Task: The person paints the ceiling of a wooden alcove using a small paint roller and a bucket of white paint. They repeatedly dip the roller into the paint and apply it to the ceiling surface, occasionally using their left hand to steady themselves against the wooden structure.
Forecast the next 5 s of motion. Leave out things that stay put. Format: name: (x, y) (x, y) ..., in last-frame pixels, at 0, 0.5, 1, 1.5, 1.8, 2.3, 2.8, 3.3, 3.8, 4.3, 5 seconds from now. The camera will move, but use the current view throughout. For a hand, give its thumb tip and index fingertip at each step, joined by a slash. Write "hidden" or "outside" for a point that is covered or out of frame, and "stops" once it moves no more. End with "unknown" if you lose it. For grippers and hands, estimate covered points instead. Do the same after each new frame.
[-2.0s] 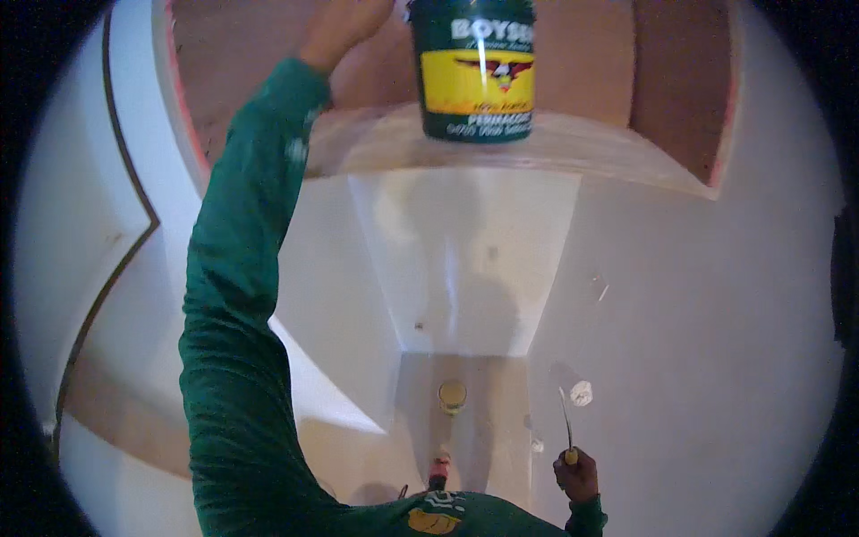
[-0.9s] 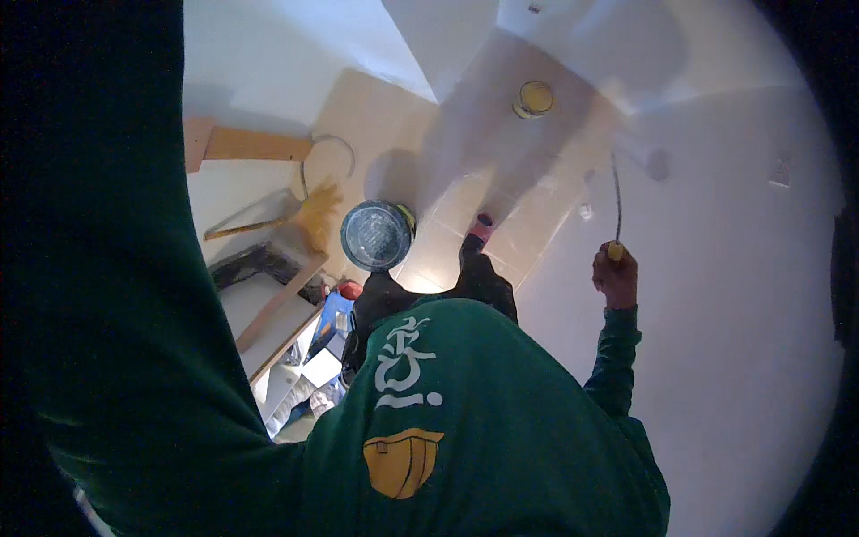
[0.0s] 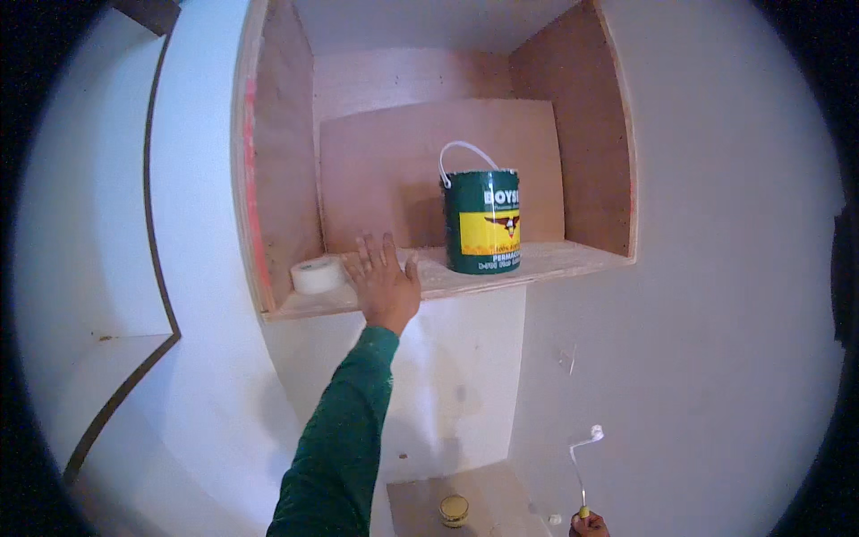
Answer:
small paint roller with yellow-tipped handle: (578, 473) (561, 466) (555, 475) (581, 415) (632, 206) (590, 34) (579, 5) (561, 18) (549, 23) (497, 69) (501, 149)
left hand: (389, 283)/(364, 259) (378, 297)/(357, 275) (379, 300)/(357, 278) (386, 293)/(369, 266) (399, 308)/(383, 278) (403, 318)/(389, 289) (405, 326)/(389, 297) (405, 324)/(386, 295) (406, 320)/(386, 293) stops
right hand: (551, 517)/(553, 519) (546, 511)/(552, 509) (544, 521)/(550, 517) (579, 469)/(585, 462) (641, 271)/(643, 264) (624, 48)/(626, 47) (616, 9)/(616, 8) (593, 17)/(592, 15) (583, 24)/(581, 21) (519, 71)/(521, 70) (543, 126)/(540, 124)

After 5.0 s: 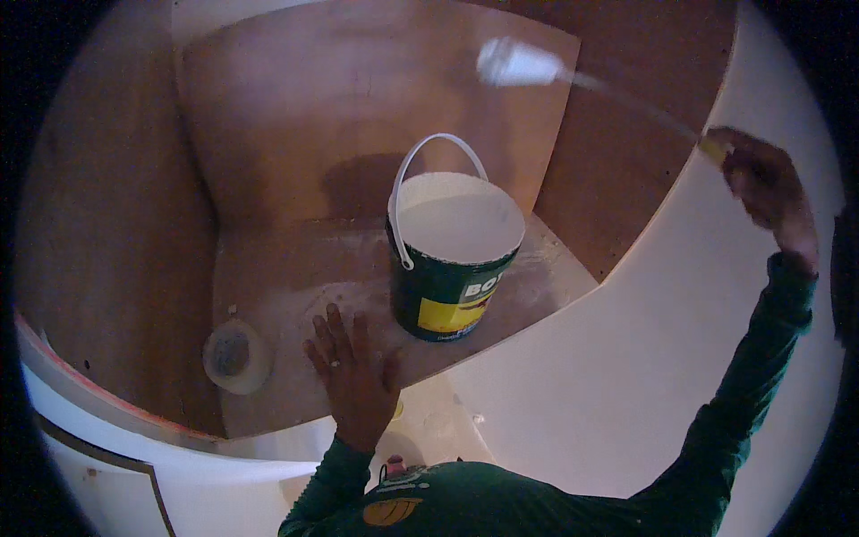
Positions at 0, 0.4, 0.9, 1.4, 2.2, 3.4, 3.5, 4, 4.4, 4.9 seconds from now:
small paint roller with yellow-tipped handle: (624, 98) (527, 187) (515, 195) (544, 210) (562, 222) (588, 248) (587, 238) (781, 95) hidden outside
right hand: (737, 167)/(720, 132) (605, 197)/(583, 172) (592, 208)/(571, 188) (613, 218)/(594, 197) (652, 277)/(635, 249) (650, 330)/(638, 303) (649, 318)/(638, 292) (808, 204)/(804, 171) unknown

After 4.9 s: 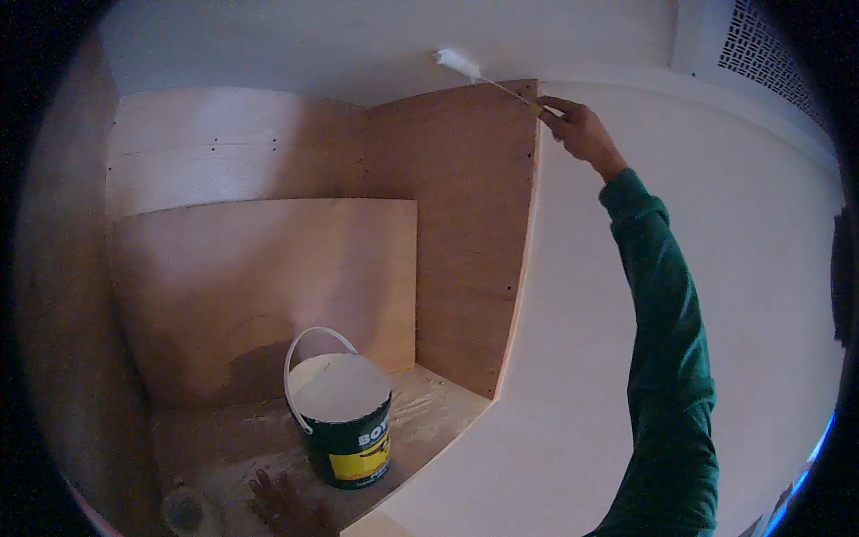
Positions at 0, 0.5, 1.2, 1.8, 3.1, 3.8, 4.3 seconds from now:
small paint roller with yellow-tipped handle: (503, 89) (471, 96) (673, 110) (689, 114) (674, 115) (562, 98) (690, 124)
right hand: (540, 113)/(539, 103) (496, 112)/(496, 99) (720, 159)/(707, 141) (736, 167)/(724, 148) (714, 161)/(704, 145) (603, 126)/(595, 116) (728, 173)/(718, 155)

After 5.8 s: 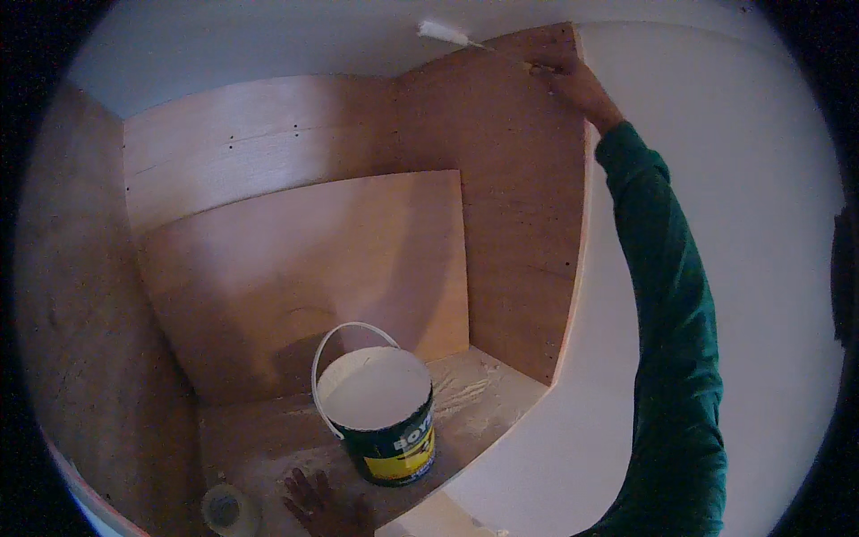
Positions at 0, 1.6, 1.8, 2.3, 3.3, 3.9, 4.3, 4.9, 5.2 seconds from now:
small paint roller with yellow-tipped handle: (494, 51) (555, 45) (597, 41) (736, 57) (709, 32) (694, 21) (491, 28) (484, 36) (627, 18)
right hand: (529, 69)/(526, 59) (604, 82)/(595, 68) (656, 85)/(645, 70) (794, 131)/(779, 110) (772, 92)/(753, 70) (771, 87)/(749, 64) (543, 44)/(533, 37) (527, 50)/(526, 43) (703, 64)/(685, 50)

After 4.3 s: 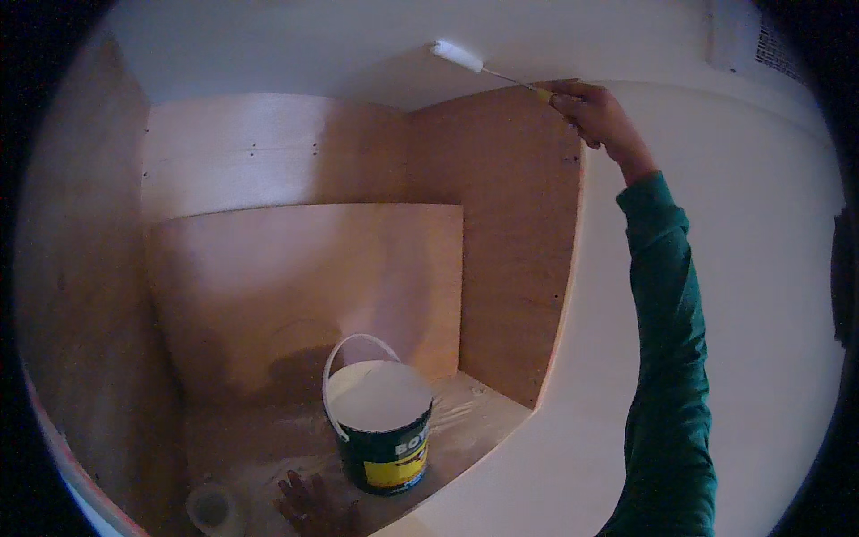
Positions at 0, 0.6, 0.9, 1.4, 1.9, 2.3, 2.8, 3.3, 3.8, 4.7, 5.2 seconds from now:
small paint roller with yellow-tipped handle: (510, 79) (503, 86) (629, 82) (722, 113) (660, 241) (657, 317) (662, 371) (667, 368) (679, 312) (756, 90) (597, 65)
left hand: (353, 506)/(312, 476) (355, 505)/(312, 475) (356, 505)/(316, 473) (358, 505)/(314, 472) (283, 502)/(247, 475) (504, 109)/(532, 67) (480, 38)/(523, 25) (484, 28)/(529, 19) (478, 54)/(506, 29) (418, 530)/(417, 517) (360, 507)/(333, 481)
right hand: (553, 99)/(545, 91) (539, 103)/(538, 95) (688, 123)/(675, 110) (779, 184)/(765, 160) (717, 301)/(705, 280) (699, 372)/(691, 352) (705, 426)/(700, 406) (711, 422)/(704, 406) (716, 374)/(712, 352) (805, 166)/(791, 139) (652, 105)/(639, 87)

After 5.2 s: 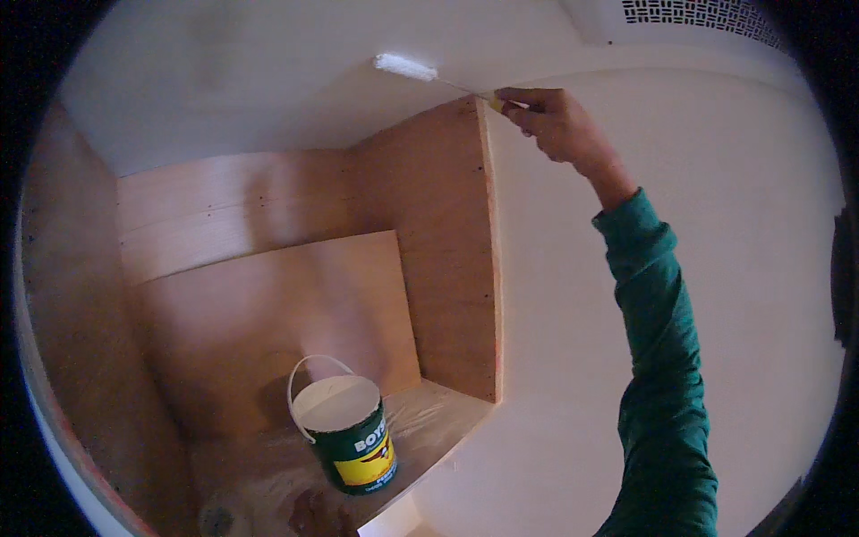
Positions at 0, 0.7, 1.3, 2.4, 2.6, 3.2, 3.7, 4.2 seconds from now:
small paint roller with yellow-tipped handle: (459, 87) (566, 66) (378, 123) (361, 133) (357, 134) (449, 120) (388, 136) (429, 122)
right hand: (515, 107)/(506, 93) (644, 111)/(627, 89) (408, 139)/(407, 125) (386, 144)/(382, 133) (377, 147)/(380, 137) (490, 146)/(488, 131) (406, 149)/(402, 138) (460, 141)/(459, 128)

